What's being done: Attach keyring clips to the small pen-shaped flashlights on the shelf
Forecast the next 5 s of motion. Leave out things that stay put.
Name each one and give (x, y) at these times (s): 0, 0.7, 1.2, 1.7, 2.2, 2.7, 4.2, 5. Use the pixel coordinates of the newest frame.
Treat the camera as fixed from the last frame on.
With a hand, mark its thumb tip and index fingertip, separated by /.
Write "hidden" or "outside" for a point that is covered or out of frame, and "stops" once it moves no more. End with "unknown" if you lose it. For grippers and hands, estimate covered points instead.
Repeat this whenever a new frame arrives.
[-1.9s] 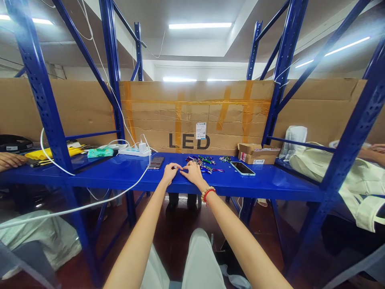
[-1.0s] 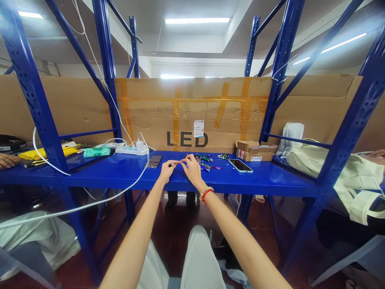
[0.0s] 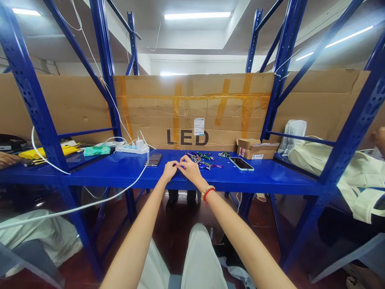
right hand: (177, 165)/(177, 166) (177, 166)/(176, 165) (180, 163)/(181, 161) (189, 159)/(190, 159) (213, 161)/(211, 162) (206, 165)/(205, 165) (176, 164)/(177, 164) (176, 166)/(174, 164)

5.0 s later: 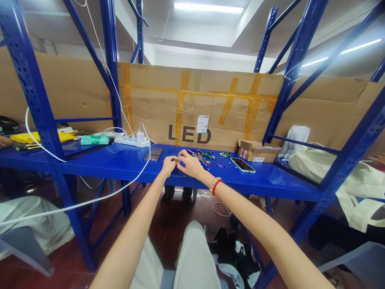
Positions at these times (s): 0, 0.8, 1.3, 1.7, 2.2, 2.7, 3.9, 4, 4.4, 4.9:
purple pen-shaped flashlight: (176, 160) hidden hidden (184, 148) (185, 150) (189, 152) stops
left hand: (175, 162)/(179, 162) (171, 150)/(172, 149) (182, 146)/(180, 149) (186, 146)/(183, 149) (189, 148)/(184, 152) (193, 151)/(189, 154) stops
right hand: (178, 162)/(176, 160) (206, 156)/(204, 155) (196, 150)/(195, 152) (196, 152)/(196, 153) (197, 153)/(197, 153) (197, 153)/(197, 154) (198, 153)/(198, 152) stops

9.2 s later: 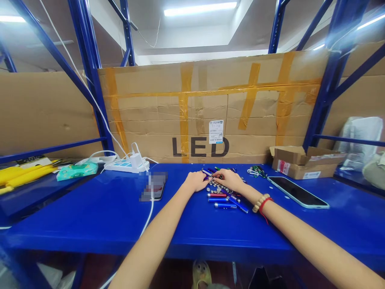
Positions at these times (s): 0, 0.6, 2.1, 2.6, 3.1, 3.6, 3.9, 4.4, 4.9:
right hand: (214, 178)/(213, 177) (217, 178)/(213, 175) (220, 170)/(215, 168) (212, 169)/(209, 169) (209, 175)/(207, 175) (213, 179)/(214, 181) (214, 180)/(217, 186) (210, 177)/(213, 184) (221, 164)/(222, 170)

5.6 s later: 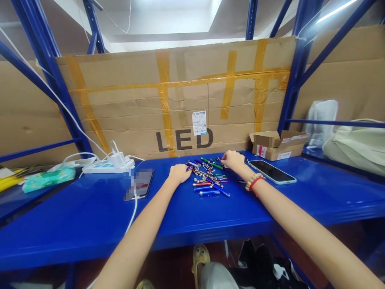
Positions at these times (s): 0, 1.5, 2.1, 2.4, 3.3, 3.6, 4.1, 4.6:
purple keyring clip: hidden (218, 162) (213, 156) (202, 158) (196, 161) (196, 163) stops
left hand: (190, 169)/(187, 173) (191, 170)/(187, 173) (191, 169)/(188, 172) (194, 159)/(192, 167) (193, 158)/(192, 167) (194, 159)/(193, 167) (196, 162)/(197, 166) (196, 163)/(196, 167)
right hand: (222, 161)/(222, 160) (216, 168)/(218, 164) (214, 158)/(212, 157) (204, 159)/(203, 159) (198, 166)/(194, 161) (197, 167)/(194, 163) (197, 170)/(199, 171) (197, 170)/(201, 173)

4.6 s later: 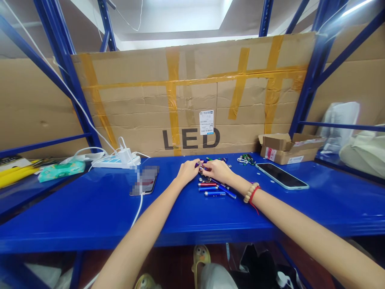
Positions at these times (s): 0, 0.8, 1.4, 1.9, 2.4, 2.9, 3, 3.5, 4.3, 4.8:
left hand: (202, 162)/(202, 166) (197, 158)/(195, 167) (197, 165)/(195, 168) (197, 162)/(193, 163) (197, 161)/(193, 163) (196, 160)/(192, 163) (196, 160)/(191, 163) (196, 161)/(192, 163) (195, 161)/(191, 164) (196, 164)/(192, 164)
right hand: (203, 170)/(206, 173) (205, 165)/(208, 170) (202, 161)/(204, 166) (202, 162)/(206, 170) (201, 162)/(205, 171) (202, 163)/(209, 172) (202, 164)/(209, 172) (203, 164)/(210, 172) (201, 164)/(207, 174) (202, 158)/(202, 166)

